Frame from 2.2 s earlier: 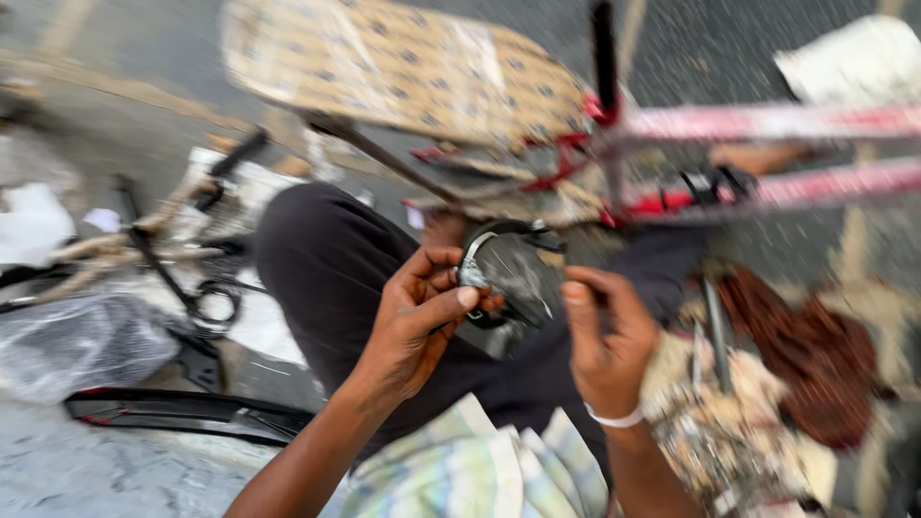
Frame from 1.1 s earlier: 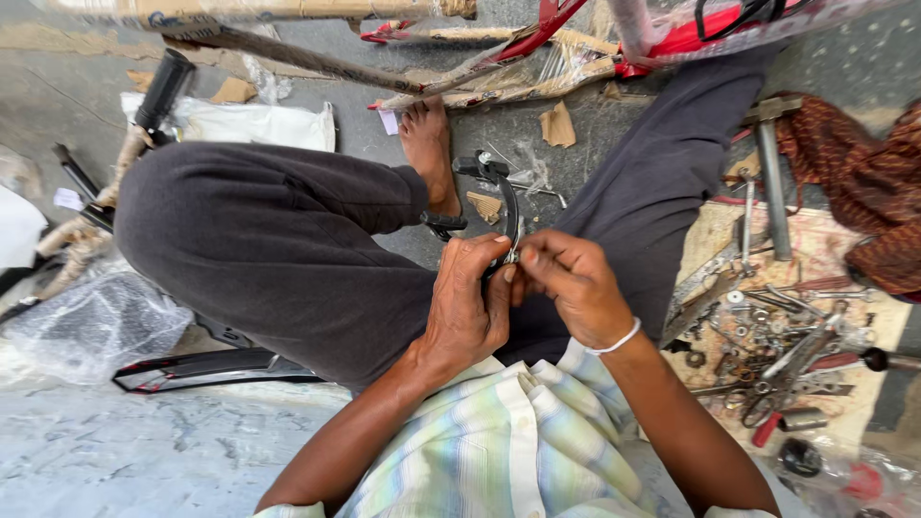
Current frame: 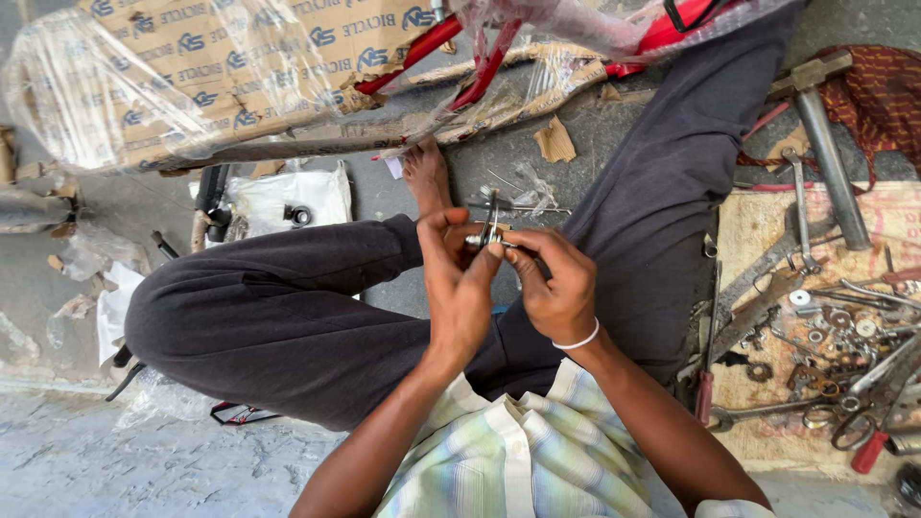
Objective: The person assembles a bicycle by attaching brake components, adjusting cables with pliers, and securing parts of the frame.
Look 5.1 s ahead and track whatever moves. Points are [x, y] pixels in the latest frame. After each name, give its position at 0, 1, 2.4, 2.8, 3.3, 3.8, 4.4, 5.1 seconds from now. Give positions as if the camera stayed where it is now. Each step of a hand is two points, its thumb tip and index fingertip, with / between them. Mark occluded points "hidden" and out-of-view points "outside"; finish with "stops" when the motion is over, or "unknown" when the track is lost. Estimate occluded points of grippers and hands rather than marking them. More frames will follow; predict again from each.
black brake caliper: [491, 230] hidden [509, 65] stops
black mudguard with red tip: [247, 414] [247, 414] [247, 414] [327, 399] [248, 413] [155, 426] [468, 414] [464, 393]
pink-handled pliers: [767, 119] [767, 119] [767, 119] [767, 119] [767, 119] [767, 119] [767, 119] [796, 192]
left hand: [495, 246]/[463, 217] [456, 60]/[450, 59] [33, 406]/[50, 397] [276, 402]/[284, 411] [241, 403]/[259, 420] outside/[63, 473] [446, 420]/[450, 323] [566, 373]/[519, 236]
right hand: [509, 251]/[512, 237] [533, 197]/[534, 191] [552, 176]/[556, 177] [577, 166]/[587, 149] [532, 170]/[536, 168] [349, 440]/[365, 405] [495, 364]/[536, 380] [762, 219]/[770, 206]

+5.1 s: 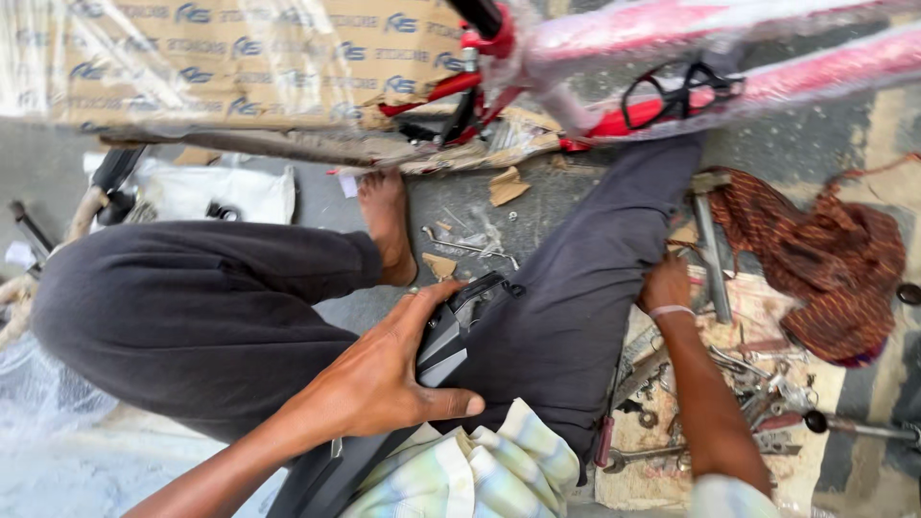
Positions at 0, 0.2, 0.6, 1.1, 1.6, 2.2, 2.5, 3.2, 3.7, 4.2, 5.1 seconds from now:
black mudguard with red tip: [371, 424] [366, 437] [344, 457] [348, 480] [351, 480] [330, 480] [331, 482] [334, 472] [369, 471] [366, 479] [479, 455]
pink-handled pliers: [677, 280] [673, 286] [715, 386] [547, 433] [538, 437] [543, 461] [554, 460] [573, 416] hidden hidden hidden
left hand: [477, 414]/[451, 281] [460, 403]/[431, 309] [455, 391]/[438, 385] [440, 465]/[456, 442] [432, 465]/[452, 442] [482, 505]/[440, 477] [489, 504]/[452, 472] [474, 463]/[456, 442] [426, 417]/[458, 394] [452, 416]/[450, 418] [398, 439]/[387, 370]
right hand: [644, 291]/[651, 282] [678, 291]/[683, 280] [736, 354]/[708, 344] [545, 475]/[532, 440] [537, 479]/[542, 465] [542, 468]/[536, 442] [553, 457]/[546, 428] [574, 434]/[589, 407] [620, 394]/[625, 405] [627, 357]/[632, 346] [596, 407]/[617, 422]

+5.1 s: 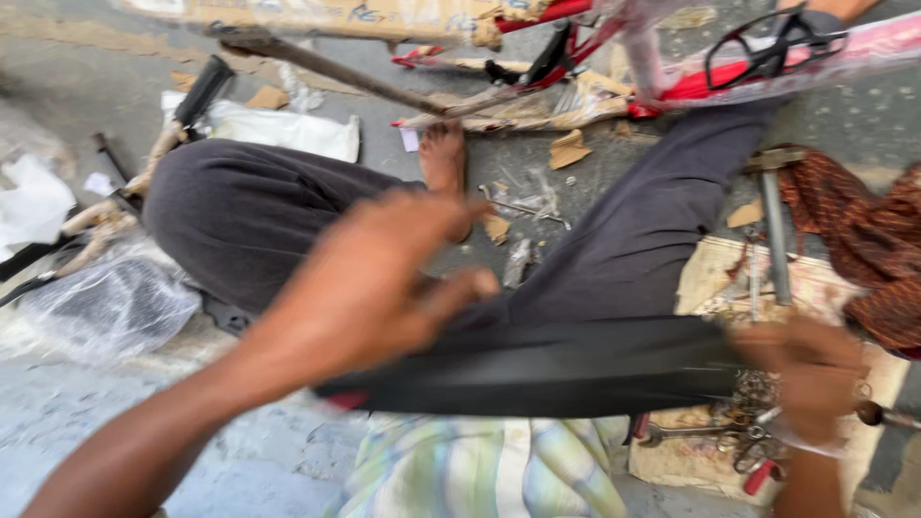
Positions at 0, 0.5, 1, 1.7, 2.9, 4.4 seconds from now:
black mudguard with red tip: [532, 368] [590, 129] [461, 59] hidden hidden hidden
left hand: [478, 289]/[472, 224] [543, 174]/[543, 155] [517, 71]/[503, 35] [502, 35]/[500, 9] [501, 23]/[515, 12] [494, 21]/[509, 12]
right hand: [669, 311]/[688, 330] [716, 204]/[711, 241] [577, 56]/[573, 102] [617, 43]/[601, 39] [590, 36]/[586, 30] [593, 33]/[591, 21]

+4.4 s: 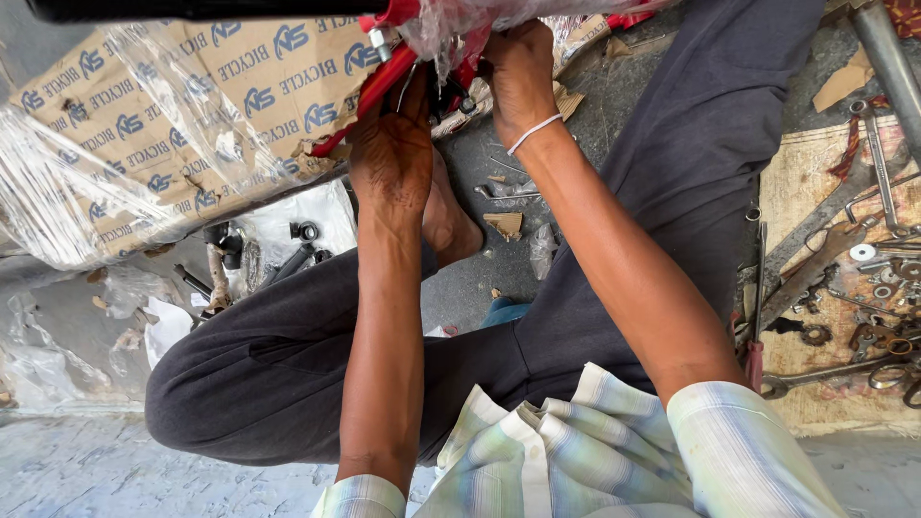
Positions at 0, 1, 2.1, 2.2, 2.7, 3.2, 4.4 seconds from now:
black mudguard with red tip: hidden [306, 206] [434, 379] [435, 367] [400, 458] [330, 464] [392, 405]
pink-handled pliers: hidden hidden hidden hidden [839, 246] [818, 453] [798, 465]
left hand: [361, 91]/[376, 64] [397, 214]/[399, 183] [406, 316]/[401, 263] [398, 301]/[411, 257] [349, 422]/[401, 363] outside/[437, 481] [498, 479]/[488, 471]
right hand: [473, 34]/[464, 23] [540, 203]/[505, 201] [730, 300]/[728, 288] [741, 318]/[735, 293] [840, 388]/[843, 346] outside/[804, 461] [752, 516]/[761, 467]

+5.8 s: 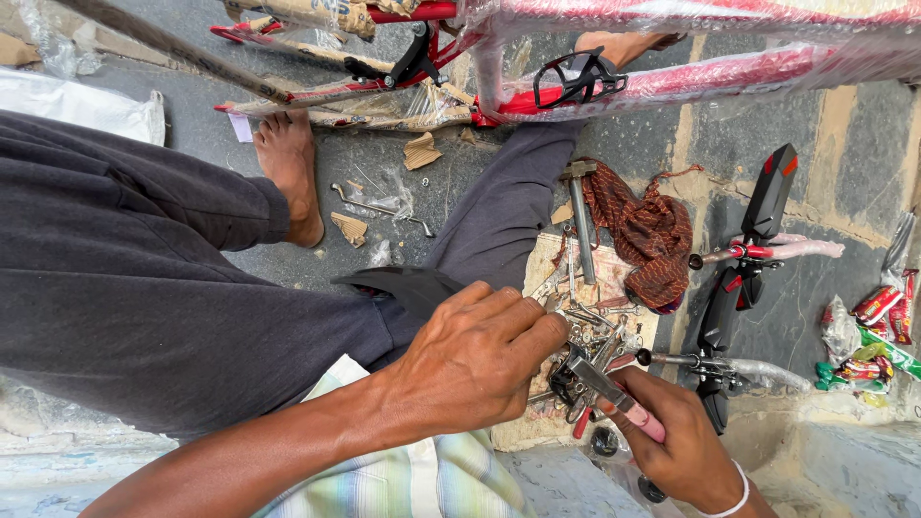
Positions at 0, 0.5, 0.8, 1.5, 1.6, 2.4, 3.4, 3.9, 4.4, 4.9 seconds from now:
black mudguard with red tip: [410, 292] [370, 284] [383, 278] [488, 204] [446, 178] [320, 71] [369, 49] hidden hidden hidden
pink-handled pliers: [616, 397] [540, 367] [519, 368] stops
left hand: [521, 361]/[553, 335] [526, 313]/[542, 279] [533, 292]/[560, 251] [482, 267]/[466, 221] [449, 232]/[432, 195] [273, 47]/[281, 32] [355, 27]/[355, 4] [341, 35]/[341, 15] stops
right hand: [614, 410]/[612, 383] [543, 337]/[539, 348] [602, 318]/[569, 316] [652, 301]/[650, 300] [601, 278]/[603, 280] [456, 114]/[432, 121] [473, 68]/[462, 63] [497, 26]/[533, 8] unknown

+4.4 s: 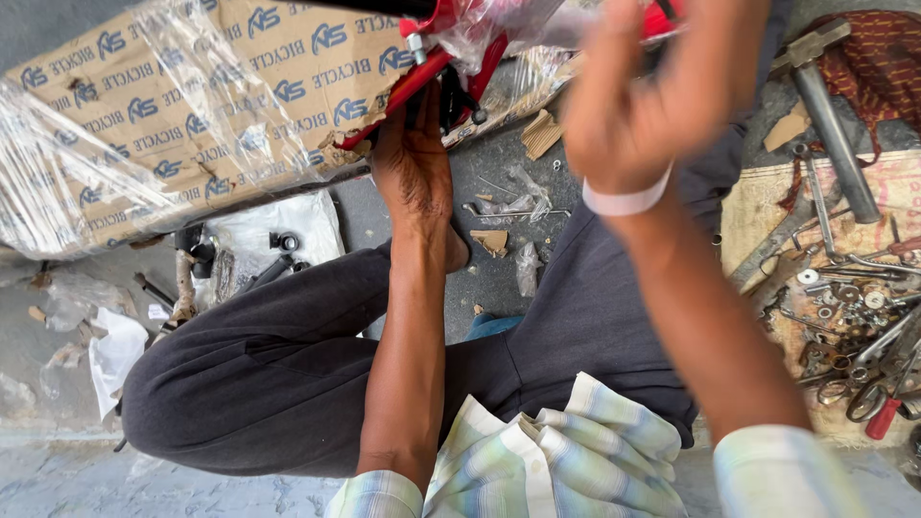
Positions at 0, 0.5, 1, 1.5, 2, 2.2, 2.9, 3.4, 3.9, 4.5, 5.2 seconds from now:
pink-handled pliers: [751, 365] [751, 365] [751, 365] [751, 365] [751, 365] [751, 365] [751, 365] [763, 359] [559, 187] [516, 122] [498, 132]
left hand: [396, 111]/[386, 86] [391, 110]/[392, 86] [389, 111]/[389, 88] [390, 107]/[392, 84] [390, 96]/[399, 73] [392, 96]/[400, 73] [389, 73]/[395, 41] [398, 89]/[402, 64] [399, 98]/[400, 72] [405, 98]/[401, 74] [402, 107]/[397, 94]

